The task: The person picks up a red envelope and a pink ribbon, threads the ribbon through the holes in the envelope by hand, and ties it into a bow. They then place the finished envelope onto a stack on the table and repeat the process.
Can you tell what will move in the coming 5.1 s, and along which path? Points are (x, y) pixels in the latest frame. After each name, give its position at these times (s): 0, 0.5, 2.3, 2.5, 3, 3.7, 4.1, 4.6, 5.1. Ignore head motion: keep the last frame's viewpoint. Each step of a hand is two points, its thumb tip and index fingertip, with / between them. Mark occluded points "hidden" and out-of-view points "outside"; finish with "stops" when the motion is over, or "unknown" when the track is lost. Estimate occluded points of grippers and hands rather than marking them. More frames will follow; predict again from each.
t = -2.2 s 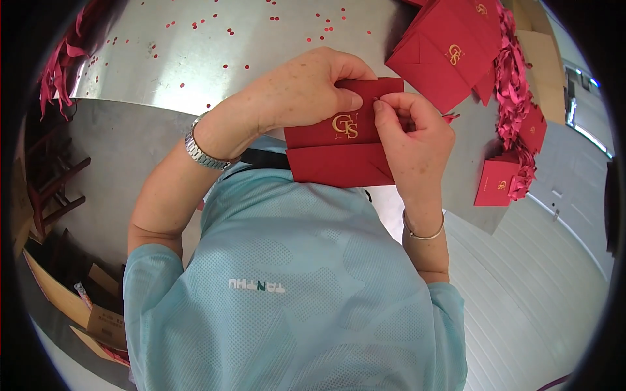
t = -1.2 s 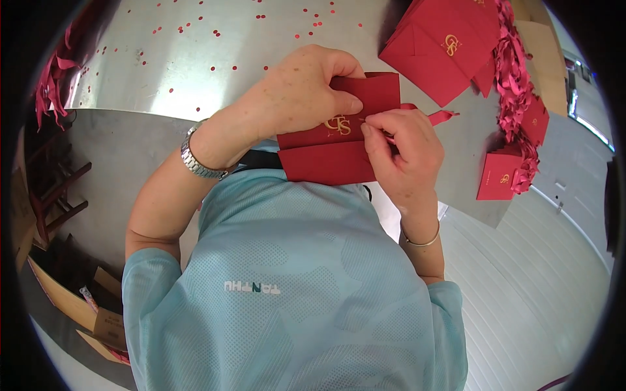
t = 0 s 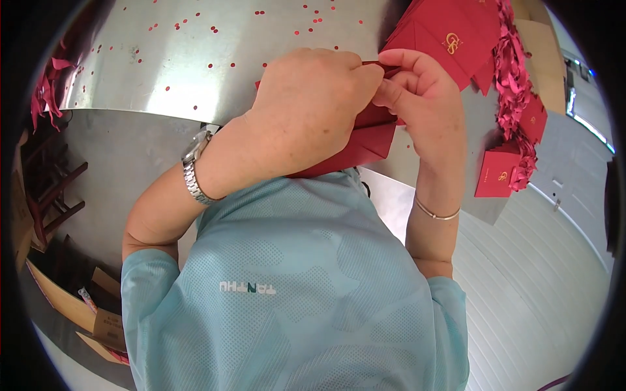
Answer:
red paper gift bag with gold logo: (360, 135) (328, 132) (341, 129) (323, 129) (313, 135) (302, 139) (302, 137) (305, 141) (300, 122)
pink satin ribbon: (401, 121) (391, 81) (414, 125) (400, 118) (386, 98) (383, 92) (388, 101) (388, 99) (319, 110)
left hand: (346, 98)/(362, 79) (354, 78)/(364, 78) (299, 99)/(301, 91) (295, 99)/(302, 93) (292, 99)/(297, 92) (287, 97)/(288, 91) (290, 85)/(291, 80) (281, 99)/(280, 100) (278, 74)/(283, 77)
right hand: (375, 82)/(382, 67) (363, 101)/(384, 87) (447, 219)/(462, 198) (342, 147)/(336, 129) (318, 106)/(323, 107) (308, 93)/(315, 89) (297, 109)/(313, 95) (285, 114)/(311, 98) (288, 132)/(321, 108)

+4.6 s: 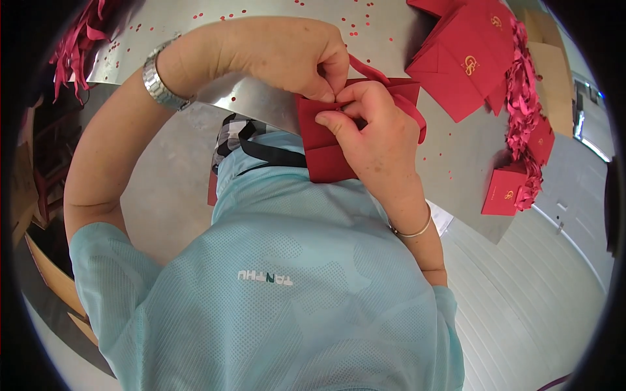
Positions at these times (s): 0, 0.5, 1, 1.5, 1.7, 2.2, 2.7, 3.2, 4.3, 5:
red paper gift bag with gold logo: (335, 143) (332, 125) (348, 125) (375, 129) (376, 128) (373, 146) (387, 160) (402, 173) (369, 146) (357, 146)
pink satin ribbon: (413, 111) (349, 116) (365, 58) (395, 104) (395, 106) (386, 109) (406, 146) (413, 152) (384, 125) (383, 121)
left hand: (316, 101)/(314, 103) (315, 78)/(319, 81) (326, 28)/outside (361, 88)/(390, 74) (364, 94)/(385, 85) (375, 115)/(383, 105) (381, 138)/(398, 125) (383, 161)/(404, 145) (337, 82)/(372, 82) (357, 76)/(371, 83)
right hand: (319, 116)/(345, 103) (320, 132)/(353, 113) (352, 134)/(361, 94) (406, 69)/(414, 71) (403, 72)/(411, 70) (403, 111)/(403, 105) (401, 100)/(394, 101) (407, 95)/(399, 74) (398, 130)/(416, 102) (367, 137)/(383, 118)

